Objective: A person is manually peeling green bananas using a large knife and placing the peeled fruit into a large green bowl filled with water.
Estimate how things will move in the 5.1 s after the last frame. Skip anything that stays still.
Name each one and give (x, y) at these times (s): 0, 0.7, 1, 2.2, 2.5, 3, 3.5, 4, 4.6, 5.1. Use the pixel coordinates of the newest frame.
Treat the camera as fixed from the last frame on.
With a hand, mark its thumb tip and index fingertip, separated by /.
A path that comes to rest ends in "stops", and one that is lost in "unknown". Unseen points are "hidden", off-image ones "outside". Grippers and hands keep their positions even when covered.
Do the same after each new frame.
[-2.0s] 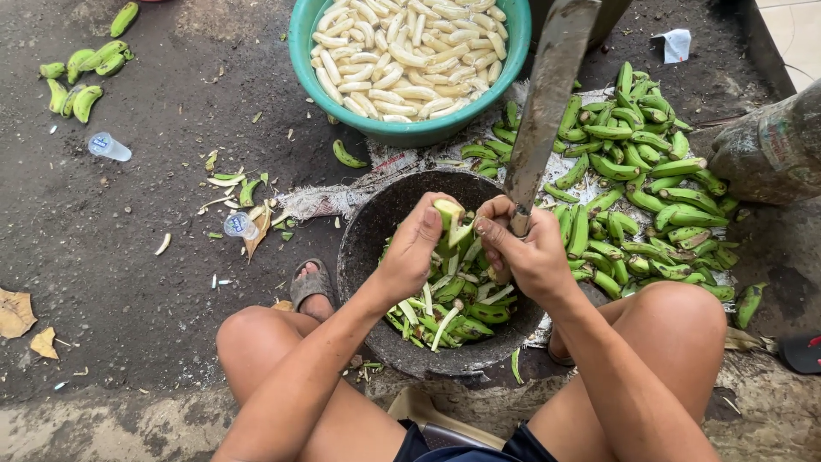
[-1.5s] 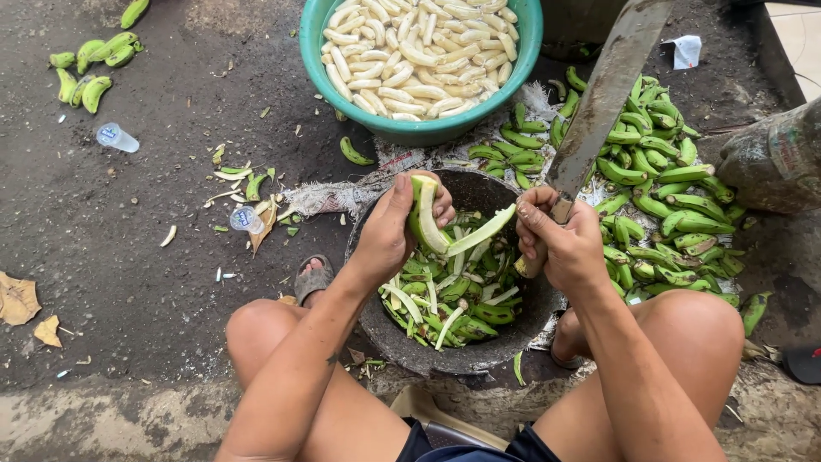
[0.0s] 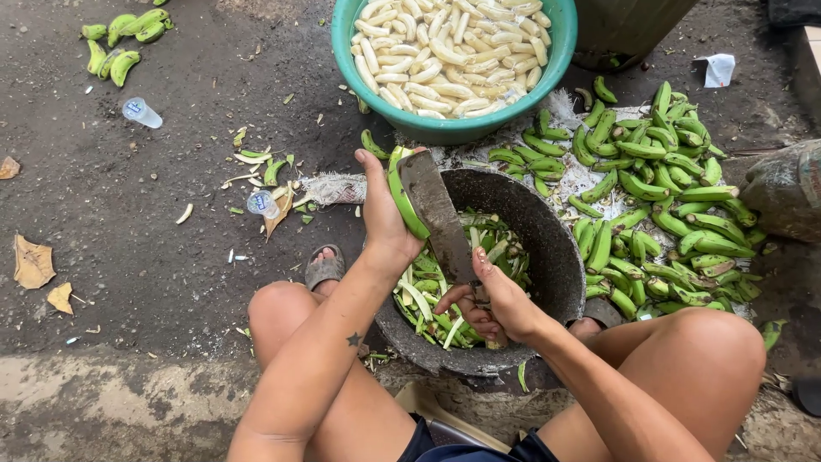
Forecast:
large steel knife: (445, 234) (453, 246) (523, 169) (541, 168) (484, 218) (478, 229) (511, 203) (522, 171) (621, 123) (474, 228)
partly peeled green banana: (403, 195) (408, 195) (441, 211) (446, 210) (433, 197) (415, 190) (437, 202) (482, 246) (460, 217) (408, 191)
left hand: (352, 152)/(421, 144) (360, 166)/(407, 163) (392, 173)/(438, 191) (416, 163)/(457, 190) (401, 172)/(450, 185) (395, 176)/(433, 183) (418, 169)/(460, 191) (495, 210)/(499, 241) (446, 184)/(479, 213) (360, 156)/(422, 170)
right hand: (484, 253)/(439, 314) (486, 245)/(442, 328) (470, 247)/(473, 230) (526, 217)/(518, 233) (534, 235)/(483, 302) (524, 243)/(482, 310) (542, 233)/(502, 267) (494, 234)/(499, 220) (547, 204)/(548, 207) (516, 239)/(485, 300)

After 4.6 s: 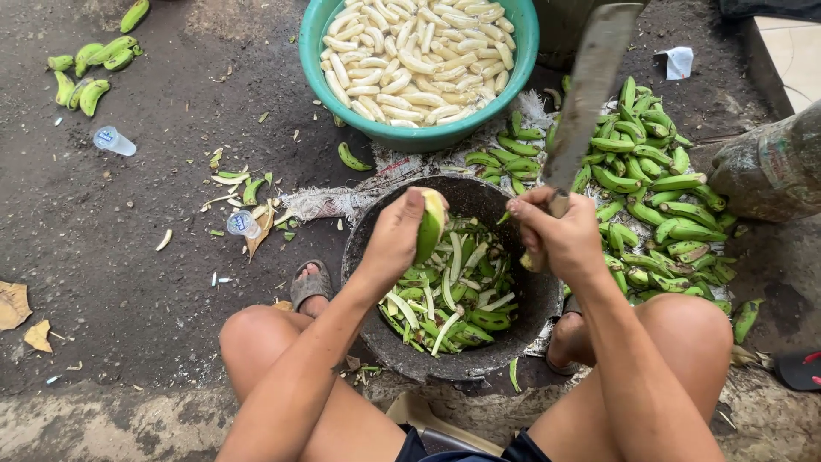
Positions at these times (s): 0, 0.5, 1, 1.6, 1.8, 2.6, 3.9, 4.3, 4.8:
large steel knife: (577, 122) (447, 233) (451, 239) (512, 160) (492, 162) (545, 142) (426, 235) (464, 206) (441, 239)
partly peeled green banana: (430, 225) (375, 203) (382, 215) (441, 222) (450, 225) (423, 211) (389, 204) (396, 199) (415, 201)
left hand: (413, 193)/(449, 220) (323, 172)/(388, 181) (347, 166)/(404, 193) (440, 194)/(445, 206) (446, 197)/(454, 214) (390, 166)/(432, 187) (348, 163)/(400, 173) (347, 159)/(398, 169) (377, 168)/(429, 184)
right hand: (515, 205)/(517, 208) (488, 242)/(464, 304) (485, 248)/(470, 315) (452, 238)/(455, 222) (448, 232)/(459, 228) (480, 209)/(481, 221) (466, 246)/(432, 312) (501, 229)/(447, 284) (466, 265)/(508, 268)

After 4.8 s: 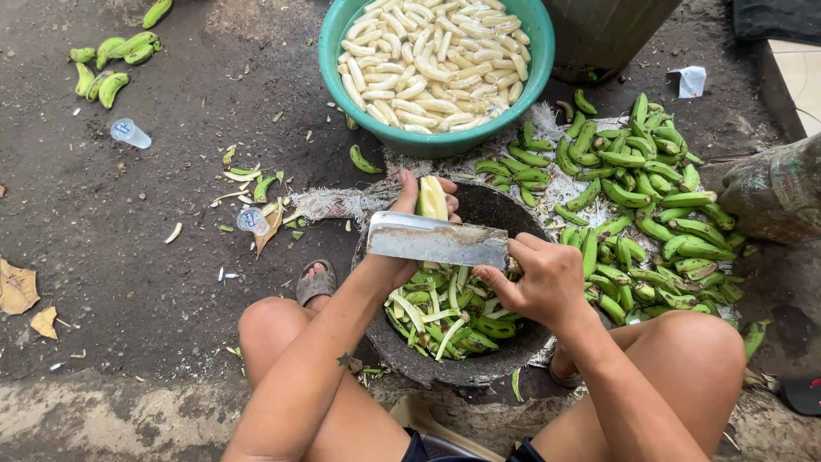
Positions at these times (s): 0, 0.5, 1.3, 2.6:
large steel knife: (455, 244) (466, 237) (467, 239) (566, 158)
partly peeled green banana: (432, 205) (443, 211) (417, 218) (458, 231)
left hand: (397, 171)/(447, 189) (416, 186)/(469, 209) (393, 184)/(439, 183) (439, 192)/(470, 205)
right hand: (480, 271)/(521, 276) (491, 264)/(527, 271) (512, 252)/(469, 325) (496, 222)/(495, 237)

